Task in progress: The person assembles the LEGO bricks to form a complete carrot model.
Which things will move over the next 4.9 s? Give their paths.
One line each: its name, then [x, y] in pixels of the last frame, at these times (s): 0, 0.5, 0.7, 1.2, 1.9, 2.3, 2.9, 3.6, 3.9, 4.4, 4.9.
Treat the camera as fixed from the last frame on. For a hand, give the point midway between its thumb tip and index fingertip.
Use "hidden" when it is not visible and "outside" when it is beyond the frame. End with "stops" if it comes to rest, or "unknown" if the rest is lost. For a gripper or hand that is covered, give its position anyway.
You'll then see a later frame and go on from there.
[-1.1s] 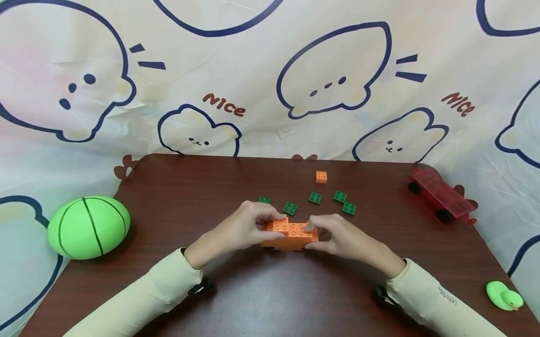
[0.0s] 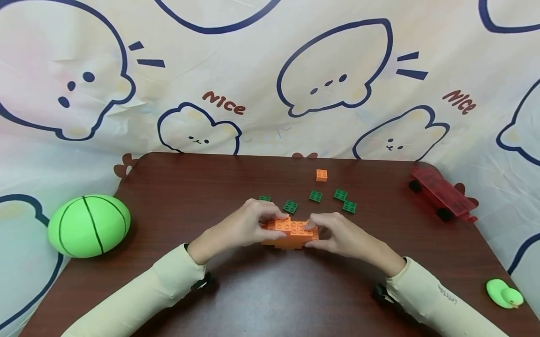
small orange LEGO brick: [321, 175] [321, 175] [321, 175] [321, 175] [321, 175] [321, 175] [321, 175] [322, 175] [322, 175] [315, 175] [306, 218]
right hand: [302, 241] [301, 241] [302, 241] [302, 241] [302, 242] [302, 241] [302, 242] [319, 178] [317, 177] [311, 180] [304, 225]

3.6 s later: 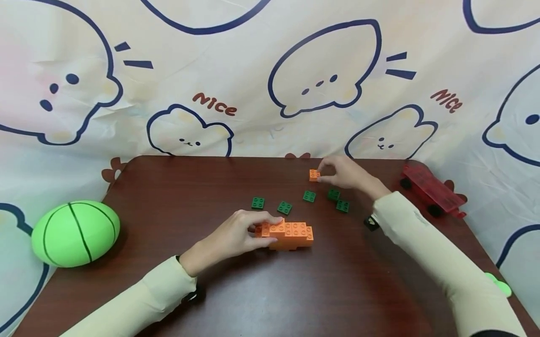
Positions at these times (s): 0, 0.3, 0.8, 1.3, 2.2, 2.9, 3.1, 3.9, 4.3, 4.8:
small orange LEGO brick: [315, 175] [315, 176] [308, 176] [300, 220] [291, 224] stops
right hand: [312, 178] [311, 178] [304, 181] [298, 226] [290, 237] stops

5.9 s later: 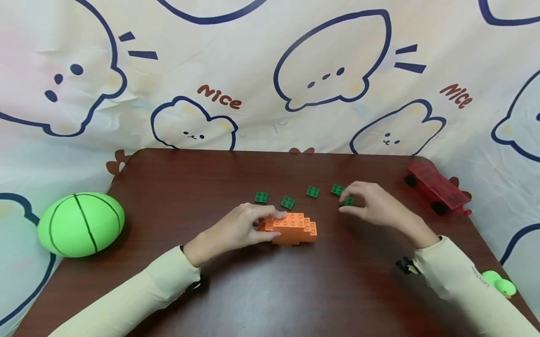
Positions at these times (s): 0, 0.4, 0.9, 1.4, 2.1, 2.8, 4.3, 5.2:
small green LEGO plate: [347, 201] [346, 202] [334, 205] [309, 217] [305, 219] stops
small green LEGO plate: [262, 198] [262, 198] [262, 198] [262, 198] [262, 198] [262, 198] [275, 207] [273, 218]
left hand: [277, 228] [277, 228] [277, 228] [277, 228] [277, 228] [276, 228] [277, 209] [276, 224]
right hand: [333, 209] [342, 209] [328, 209] [304, 225] [301, 227] [293, 231] stops

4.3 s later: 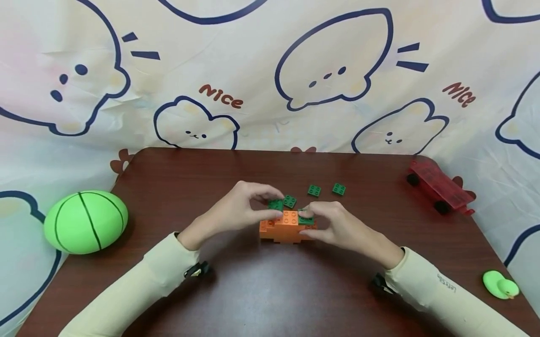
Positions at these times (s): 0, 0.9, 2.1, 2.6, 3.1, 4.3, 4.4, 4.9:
small green LEGO plate: [276, 206] [274, 217] stops
small green LEGO plate: [338, 189] [338, 189] [338, 189] [335, 189] [293, 214] [289, 217] stops
left hand: [277, 208] [276, 223] stops
right hand: [294, 228] [295, 228] [332, 190] [328, 193] [291, 224] [292, 231] stops

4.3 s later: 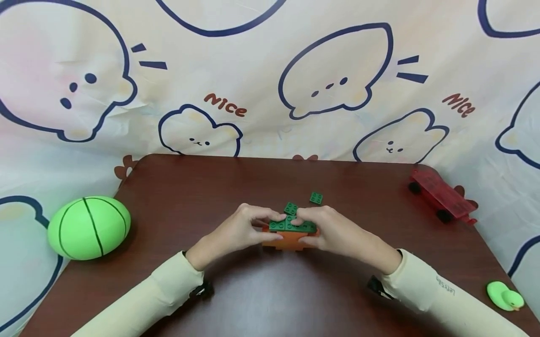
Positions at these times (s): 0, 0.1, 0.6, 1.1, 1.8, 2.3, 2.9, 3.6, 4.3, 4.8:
small green LEGO plate: [316, 198] [316, 198] [316, 198] [316, 198] [316, 198] [317, 197] [320, 222] stops
left hand: [279, 230] [279, 230] [279, 230] [279, 231] [284, 229] [293, 231] stops
right hand: [294, 237] [293, 237] [291, 237] [292, 237] [312, 197] [312, 201] [316, 229] [313, 231] stops

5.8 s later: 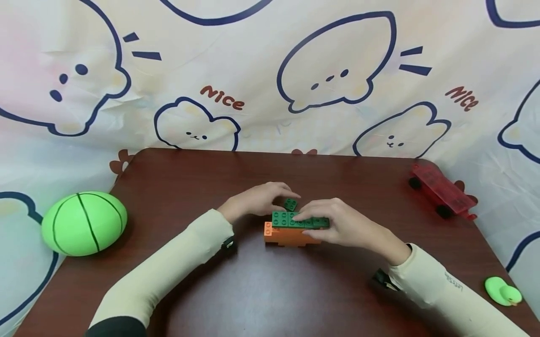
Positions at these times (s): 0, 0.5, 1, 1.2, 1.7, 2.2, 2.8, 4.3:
orange LEGO carrot body: [293, 234] [292, 235] [295, 236] [294, 237] [294, 237] [294, 236] [293, 237] [296, 219]
small green LEGO plate: [308, 223] [308, 223] [309, 225] [309, 224] [308, 224] [308, 224] [309, 221] [313, 189]
small green LEGO plate: [280, 219] [280, 220] [283, 220] [284, 221] [284, 221] [284, 220] [284, 220] [280, 189]
small green LEGO plate: [294, 221] [295, 221] [296, 224] [296, 224] [296, 223] [296, 224] [297, 220] [296, 189]
small green LEGO plate: [321, 222] [320, 222] [322, 224] [322, 225] [321, 224] [321, 224] [322, 219] [320, 185]
small green LEGO plate: [290, 204] [277, 199] [270, 210] [272, 216] [273, 218] [273, 217] [273, 218] [272, 184]
left hand: [287, 205] [275, 202] [269, 213] [269, 221] [275, 218] [277, 216] [269, 203] [272, 219]
right hand: [293, 229] [293, 228] [293, 229] [291, 230] [291, 229] [291, 228] [300, 217] [310, 218]

